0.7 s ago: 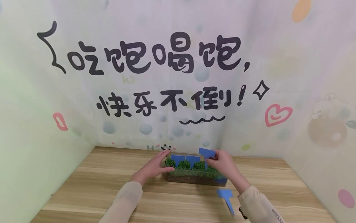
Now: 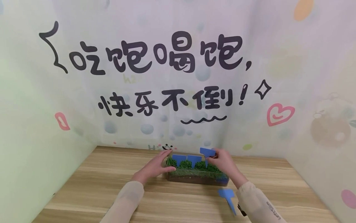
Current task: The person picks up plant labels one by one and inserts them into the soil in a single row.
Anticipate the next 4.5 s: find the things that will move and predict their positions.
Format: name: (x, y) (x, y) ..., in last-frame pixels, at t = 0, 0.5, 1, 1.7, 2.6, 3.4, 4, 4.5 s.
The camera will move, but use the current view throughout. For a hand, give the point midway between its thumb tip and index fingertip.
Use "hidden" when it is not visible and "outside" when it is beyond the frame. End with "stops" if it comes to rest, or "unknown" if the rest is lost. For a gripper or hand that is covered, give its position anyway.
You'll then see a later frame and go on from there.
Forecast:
blue T-shaped plant label: (207, 154) (207, 155) (206, 158) (207, 158) (208, 160) stops

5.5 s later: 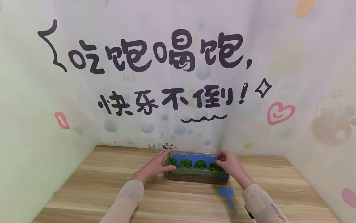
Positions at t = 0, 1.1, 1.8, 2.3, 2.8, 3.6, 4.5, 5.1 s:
right hand: (215, 160) (217, 160) (218, 162) (219, 166) (221, 169) (223, 177) (228, 193) (231, 201)

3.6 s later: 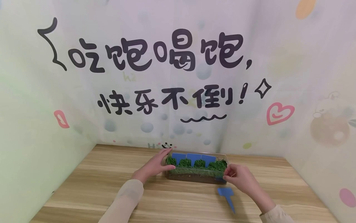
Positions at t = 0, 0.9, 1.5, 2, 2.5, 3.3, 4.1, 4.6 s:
blue T-shaped plant label: (226, 195) (226, 195) (226, 193) (224, 193) (224, 191) (226, 185) (227, 174) (228, 164)
right hand: (223, 177) (227, 192) (230, 200) (231, 200) (228, 199) (228, 191) (227, 180) (226, 168)

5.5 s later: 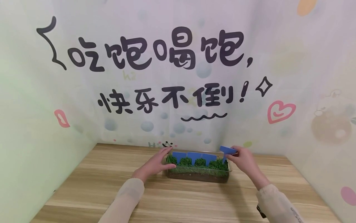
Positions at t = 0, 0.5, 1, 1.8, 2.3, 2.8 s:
blue T-shaped plant label: (228, 152) (224, 156) (223, 157) stops

